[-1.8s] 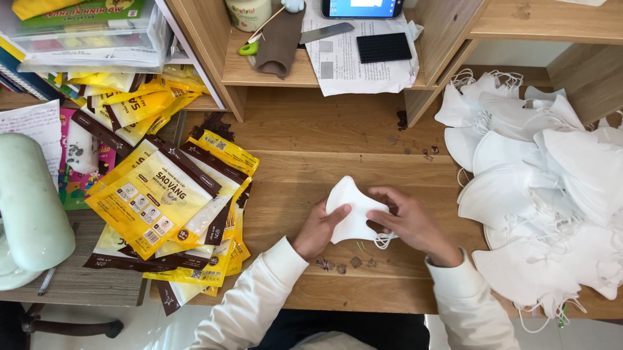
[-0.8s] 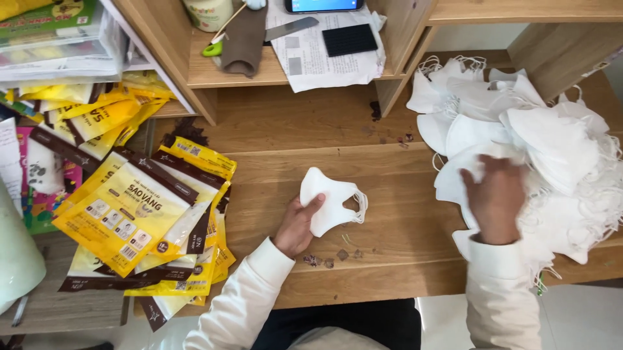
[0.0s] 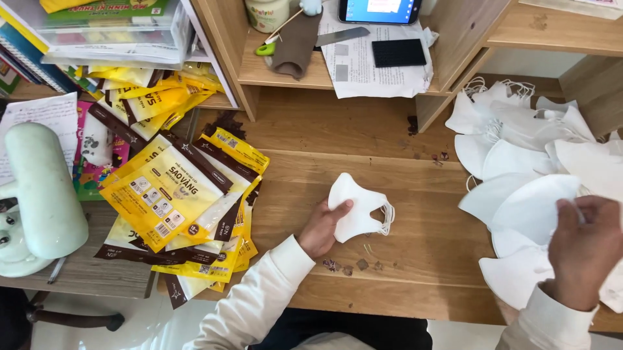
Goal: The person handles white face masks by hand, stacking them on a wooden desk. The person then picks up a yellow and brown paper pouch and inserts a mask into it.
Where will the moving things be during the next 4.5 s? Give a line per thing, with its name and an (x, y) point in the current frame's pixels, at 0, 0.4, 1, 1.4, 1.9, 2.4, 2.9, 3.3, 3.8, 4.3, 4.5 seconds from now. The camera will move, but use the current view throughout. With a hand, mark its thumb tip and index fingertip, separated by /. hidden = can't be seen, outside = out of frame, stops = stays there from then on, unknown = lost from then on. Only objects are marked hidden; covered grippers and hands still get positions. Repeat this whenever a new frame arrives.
white face mask: (532, 209) (556, 193) (358, 210) (359, 210) (360, 208) hidden hidden hidden hidden hidden hidden
left hand: (352, 201)/(359, 192) (351, 201)/(358, 193) (355, 204)/(363, 196) (344, 196)/(361, 196) (361, 212)/(367, 202) (331, 184)/(366, 197) (330, 186)/(367, 202) (338, 186)/(367, 214) (332, 187)/(358, 209) (352, 195)/(362, 205) (356, 200)/(362, 207)
right hand: (565, 202)/(580, 203) (585, 192)/(581, 201) (362, 201)/(362, 188) (364, 197)/(367, 185) (365, 199)/(366, 186) (363, 199)/(367, 187) (360, 202)/(363, 175) (363, 208)/(352, 183) (355, 208)/(347, 182) (374, 201)/(376, 169) (371, 199)/(362, 188)

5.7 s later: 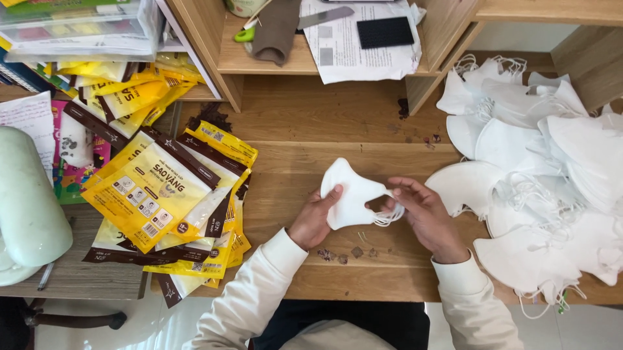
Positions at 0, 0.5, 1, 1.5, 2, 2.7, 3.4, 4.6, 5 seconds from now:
stack of white face masks: (350, 195) (351, 199) (351, 197) (351, 198) (348, 195) (342, 194) (349, 196) (341, 185) (339, 185)
white face mask: (462, 186) (462, 186) (462, 186) (466, 186) (474, 180) (354, 198) (352, 196) hidden hidden
left hand: (344, 181)/(354, 183) (349, 185)/(358, 187) (346, 184)/(354, 187) (342, 189)/(350, 181) (340, 187)/(348, 179) (348, 193)/(355, 184) (328, 177)/(357, 185) (337, 178)/(342, 183) (337, 177)/(340, 181)
right hand: (396, 192)/(389, 178) (367, 201)/(369, 189) (409, 210)/(409, 188) (469, 196)/(492, 197) (496, 190)/(500, 191) (362, 189)/(363, 177) (361, 189)/(362, 176) (375, 183)/(366, 172) (380, 177)/(375, 164)

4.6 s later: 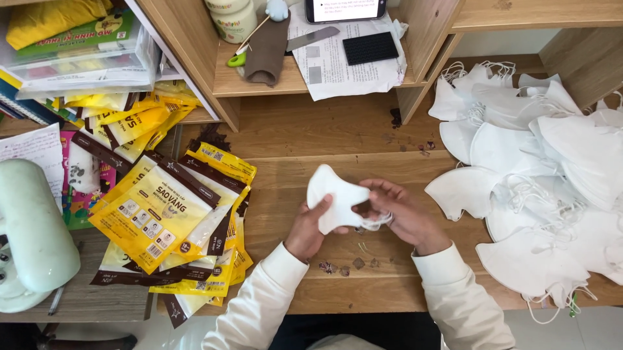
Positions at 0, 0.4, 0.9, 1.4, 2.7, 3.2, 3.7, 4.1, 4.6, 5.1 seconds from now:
stack of white face masks: (337, 199) (335, 199) (342, 209) (345, 209) (353, 220) stops
left hand: (333, 193)/(338, 197) (332, 192)/(336, 196) (331, 199)/(347, 203) (320, 190)/(353, 196) (355, 209)/(358, 213) (355, 209)/(356, 214) (355, 207)/(356, 213) (347, 210)/(353, 207) stops
right hand: (370, 196)/(361, 185) (375, 189)/(369, 177) (353, 198)/(345, 185) (361, 198)/(351, 189) (371, 220)/(367, 207) (373, 219)/(367, 205) (378, 217)/(375, 201) (451, 201)/(475, 183) (458, 202)/(490, 174) (474, 200)/(498, 178)

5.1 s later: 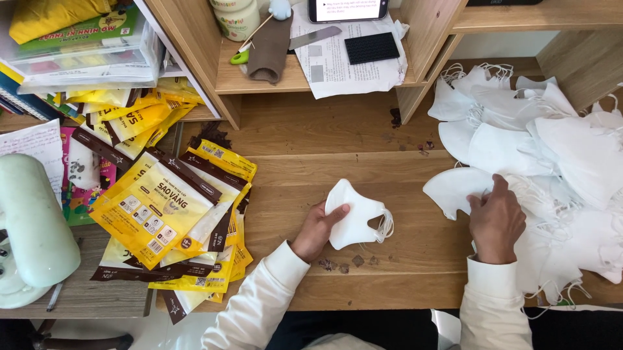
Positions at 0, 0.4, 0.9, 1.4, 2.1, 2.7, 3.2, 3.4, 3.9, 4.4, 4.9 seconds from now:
white face mask: (458, 190) (478, 185) (557, 179) (379, 227) (352, 221) (352, 217) hidden hidden hidden hidden hidden
left hand: (348, 207)/(352, 204) (348, 207)/(353, 203) (348, 208)/(353, 203) (353, 205)/(356, 206) (338, 198)/(358, 206) (355, 209)/(360, 208) (328, 190)/(359, 203) (330, 198)/(360, 206) (355, 216)/(357, 210) (355, 217)/(355, 211) (352, 208)/(352, 206)
right hand: (473, 199)/(497, 178) (507, 188)/(512, 175) (592, 190)/(596, 186) (404, 208)/(403, 193) (366, 205)/(362, 195) (368, 204)/(365, 195) (366, 205)/(366, 199) (365, 204)/(366, 198) (364, 204)/(365, 197) (363, 206)/(365, 196) (371, 216)/(377, 179)

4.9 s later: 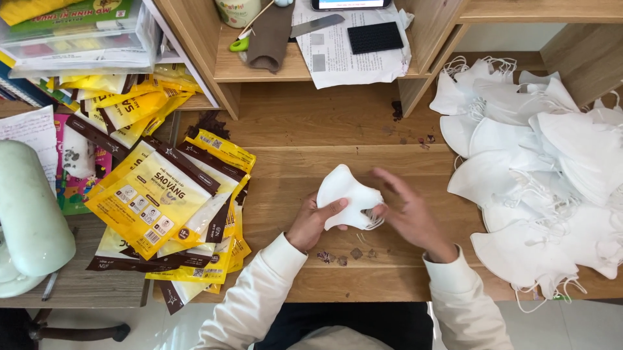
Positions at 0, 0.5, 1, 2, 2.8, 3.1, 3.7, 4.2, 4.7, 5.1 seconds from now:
stack of white face masks: (347, 199) (342, 194) (353, 205) (348, 226) (354, 224) (352, 222) (354, 221) (378, 205) (372, 236) (373, 240)
yellow and brown pouch: (151, 197) (151, 197) (151, 197) (151, 197) (149, 193) (150, 197) (147, 207) (276, 214) (324, 214) (320, 208)
left hand: (350, 199)/(351, 197) (342, 192)/(344, 190) (357, 206)/(356, 201) (175, 197)/(193, 173) (194, 183)/(207, 179) (188, 189)/(199, 187) (168, 187)/(181, 186) (311, 219)/(313, 222) (357, 236)/(360, 232) (345, 223)/(353, 215)
right hand: (370, 207)/(376, 170) (378, 197)/(374, 182) (377, 211)/(384, 171) (358, 215)/(349, 211) (364, 210)/(355, 206) (364, 210)/(355, 206) (364, 208)/(356, 204) (389, 195)/(380, 192) (375, 223)/(372, 226) (371, 226)/(371, 228)

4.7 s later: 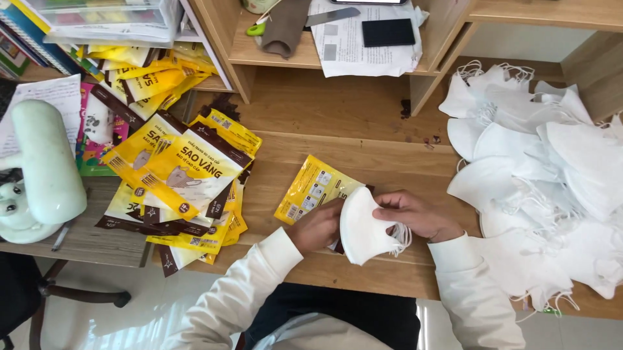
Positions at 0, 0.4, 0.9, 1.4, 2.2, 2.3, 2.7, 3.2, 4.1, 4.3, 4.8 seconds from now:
stack of white face masks: (366, 226) (367, 230) (366, 237) (362, 235) (330, 225) (330, 226) (330, 219) (338, 186) (340, 183) (341, 184) (336, 181)
yellow and brown pouch: (321, 199) (319, 195) (323, 188) (327, 182) (317, 154) (320, 157) (308, 148) (290, 129) (298, 130) (302, 133) (295, 132)
left hand: (351, 225)/(355, 220) (342, 212)/(350, 204) (339, 199)/(339, 203) (350, 220)/(351, 220) (326, 197)/(309, 176) (329, 198)/(310, 178) (321, 190)/(299, 171) (315, 165)/(286, 150) (322, 174)/(290, 147) (325, 178)/(295, 150) (322, 173)/(292, 150)
right hand: (370, 213)/(367, 216) (366, 216)/(366, 218) (367, 222)/(365, 223) (361, 219)/(358, 216) (340, 208)/(335, 208) (339, 210)/(335, 207) (354, 197)/(349, 184) (342, 201)/(335, 189) (333, 188)/(336, 179) (331, 186)/(335, 179) (342, 191)/(339, 189)

